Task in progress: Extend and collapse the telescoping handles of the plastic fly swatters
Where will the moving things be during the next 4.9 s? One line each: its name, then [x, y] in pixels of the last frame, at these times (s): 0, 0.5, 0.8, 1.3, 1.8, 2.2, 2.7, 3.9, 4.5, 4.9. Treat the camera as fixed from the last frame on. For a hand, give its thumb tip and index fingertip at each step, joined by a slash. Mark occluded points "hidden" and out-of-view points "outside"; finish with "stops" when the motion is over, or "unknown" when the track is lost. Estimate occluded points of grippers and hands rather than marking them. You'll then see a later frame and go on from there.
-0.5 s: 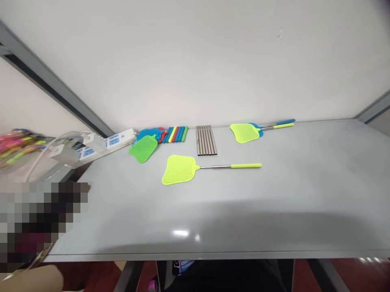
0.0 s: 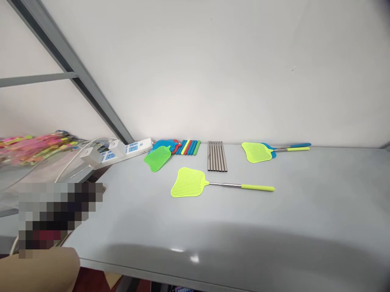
neon yellow telescoping fly swatter: [219, 184] [219, 184] [219, 184] [218, 186] [218, 188] [218, 192] stops

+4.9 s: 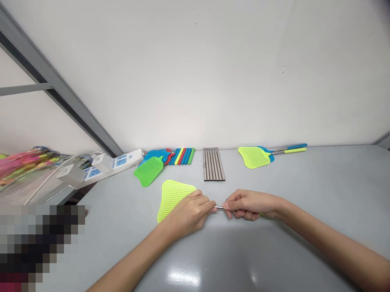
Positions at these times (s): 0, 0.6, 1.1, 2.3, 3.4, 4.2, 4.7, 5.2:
left hand: [214, 210]/[214, 210] [214, 209]/[211, 212] [218, 215]/[207, 218] [208, 208]/[217, 208] [209, 207]/[216, 205] [208, 206]/[213, 206] [211, 207]/[212, 208] [212, 218]/[219, 221]
right hand: [226, 206]/[233, 220] [227, 205]/[236, 218] [226, 205]/[234, 221] [229, 203]/[230, 219] [230, 211]/[231, 219] [230, 208]/[230, 218] [230, 210]/[230, 220] [225, 216]/[225, 226]

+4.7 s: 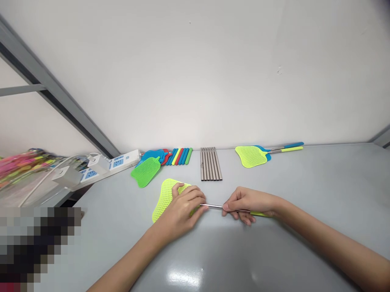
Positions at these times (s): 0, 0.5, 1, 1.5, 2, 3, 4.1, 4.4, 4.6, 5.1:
neon yellow telescoping fly swatter: [211, 206] [212, 215] [212, 216] [212, 213] [213, 212] [212, 205] stops
left hand: [208, 207]/[208, 209] [209, 218]/[215, 221] [209, 217]/[215, 220] [209, 214]/[214, 215] [211, 212]/[214, 213] [205, 206]/[209, 205] [204, 204]/[207, 204] [202, 204]/[206, 204] [202, 206]/[207, 205] [206, 208]/[207, 208]
right hand: [226, 210]/[226, 220] [221, 216]/[221, 227] [221, 218]/[229, 225] [224, 217]/[228, 221] [223, 216]/[229, 221] [225, 210]/[235, 215] [226, 210]/[234, 214] [226, 209]/[234, 215] [224, 209]/[232, 217] [223, 208]/[231, 217]

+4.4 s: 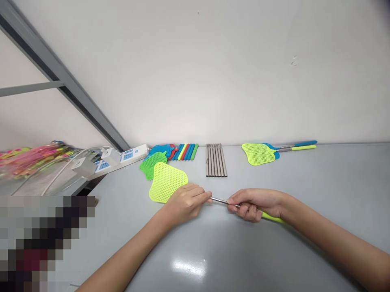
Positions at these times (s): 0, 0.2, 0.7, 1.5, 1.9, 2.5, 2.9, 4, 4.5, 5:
neon yellow telescoping fly swatter: [214, 200] [214, 200] [215, 202] [216, 201] [214, 200] [214, 199] [213, 199] [218, 208] [217, 205] [216, 201]
left hand: [206, 198]/[210, 198] [206, 200]/[211, 199] [210, 202]/[211, 202] [209, 201]/[212, 202] [208, 200]/[211, 200] [207, 200]/[210, 199] [205, 201]/[208, 200] [212, 209]/[218, 208] [212, 205]/[217, 204] [209, 201]/[212, 201]
right hand: [230, 205]/[238, 211] [228, 204]/[236, 213] [227, 203]/[234, 213] [227, 203]/[237, 215] [226, 202]/[242, 214] [225, 199]/[241, 217] [228, 201]/[231, 213] [224, 207]/[225, 213] [224, 205]/[239, 220] [228, 201]/[235, 215]

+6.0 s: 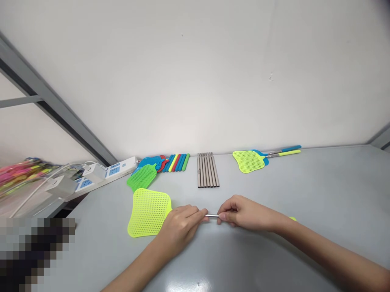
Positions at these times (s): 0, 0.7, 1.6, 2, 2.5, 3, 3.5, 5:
right hand: [223, 217]/[221, 227] [219, 216]/[219, 230] [222, 214]/[230, 225] [222, 217]/[220, 229] [219, 218]/[221, 234] [217, 219]/[233, 232] [218, 215]/[238, 229] [226, 217]/[230, 227]

